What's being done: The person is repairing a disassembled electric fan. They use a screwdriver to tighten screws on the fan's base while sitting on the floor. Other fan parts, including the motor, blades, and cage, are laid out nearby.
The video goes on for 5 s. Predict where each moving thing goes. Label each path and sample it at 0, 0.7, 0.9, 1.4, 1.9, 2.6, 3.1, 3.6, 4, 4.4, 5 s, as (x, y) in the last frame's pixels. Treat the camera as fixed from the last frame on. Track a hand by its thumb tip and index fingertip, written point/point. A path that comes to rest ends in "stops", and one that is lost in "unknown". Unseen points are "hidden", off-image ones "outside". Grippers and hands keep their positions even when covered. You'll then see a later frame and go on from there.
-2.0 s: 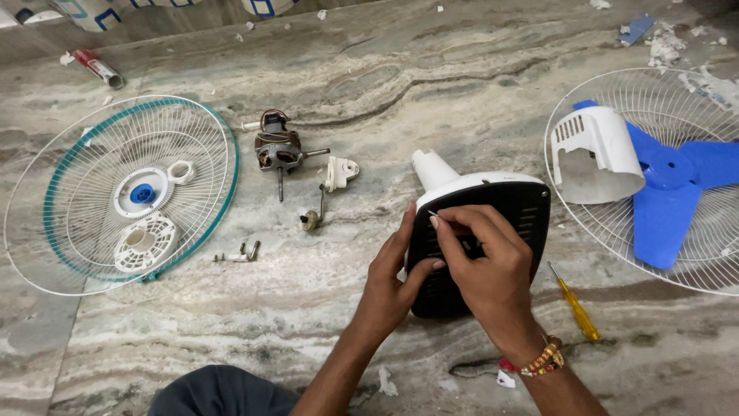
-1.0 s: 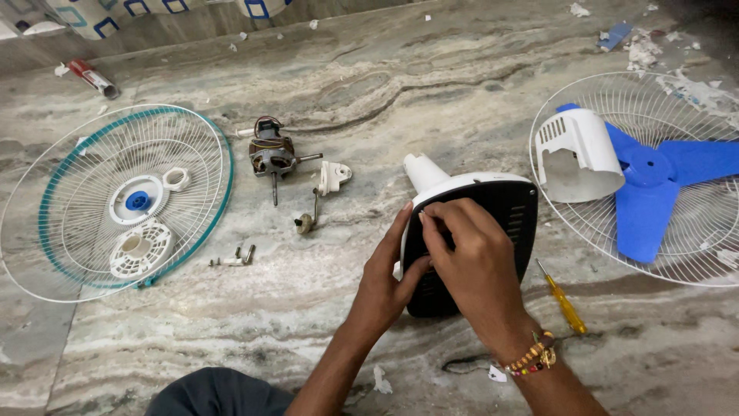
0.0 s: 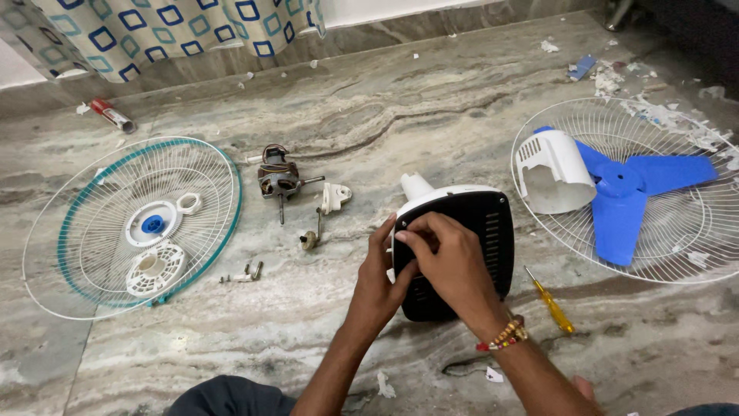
yellow screwdriver: (552, 304) (552, 304) (555, 304) (553, 271) (512, 204) (470, 199) (448, 224) (439, 224) (426, 217) (438, 223) (439, 215)
white fan base with black bottom plate: (451, 246) (452, 252) (449, 247) (448, 241) (449, 236) (452, 228) stops
left hand: (415, 264)/(391, 214) (423, 263)/(397, 204) (421, 259)/(389, 203) (421, 257)/(390, 202) (402, 234)/(394, 203) (420, 243)/(399, 194) stops
right hand: (402, 233)/(410, 230) (562, 295)/(575, 279) (557, 304)/(574, 293) (551, 283)/(566, 280) (512, 214)/(523, 202) (465, 220)/(468, 194) (447, 240)/(450, 216) (443, 247)/(442, 223) (431, 244)/(435, 222) (435, 240)/(444, 223) (449, 242)/(447, 217)

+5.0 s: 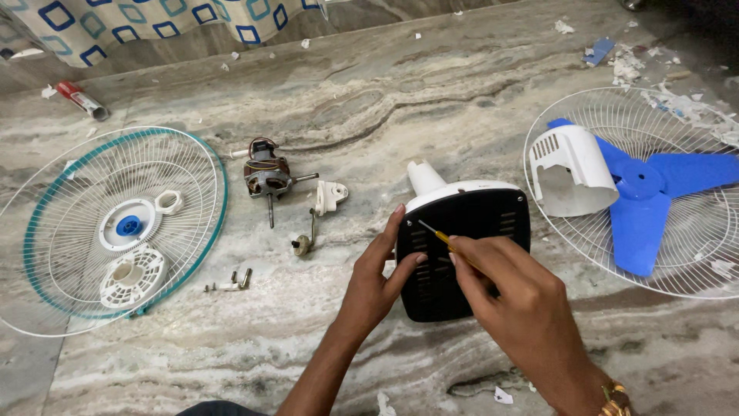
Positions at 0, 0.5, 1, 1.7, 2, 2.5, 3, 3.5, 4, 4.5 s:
yellow screwdriver: (454, 246) (441, 243) (431, 245) (468, 253) (461, 265) (450, 271) (449, 271) (475, 252) (470, 256) (442, 247)
right hand: (461, 268)/(459, 239) (455, 268)/(448, 242) (442, 281)/(436, 248) (464, 260)/(466, 235) (453, 271)/(455, 243) (439, 277)/(443, 251) (439, 280)/(441, 252) (461, 241)/(457, 251) (463, 261)/(465, 236) (452, 273)/(448, 244)

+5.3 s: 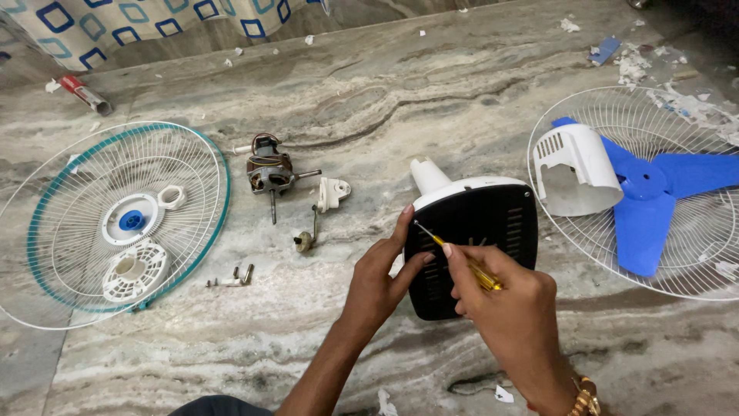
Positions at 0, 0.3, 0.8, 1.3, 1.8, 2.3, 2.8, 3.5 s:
yellow screwdriver: (464, 259) (471, 258) (458, 263) (453, 262) (439, 248) (432, 250) (454, 261) (460, 262)
right hand: (449, 261)/(453, 251) (460, 255)/(470, 238) (450, 272)/(450, 246) (448, 275)/(447, 248) (447, 274)/(444, 250) (439, 280)/(438, 254) (443, 263)/(459, 264) (451, 268)/(456, 246)

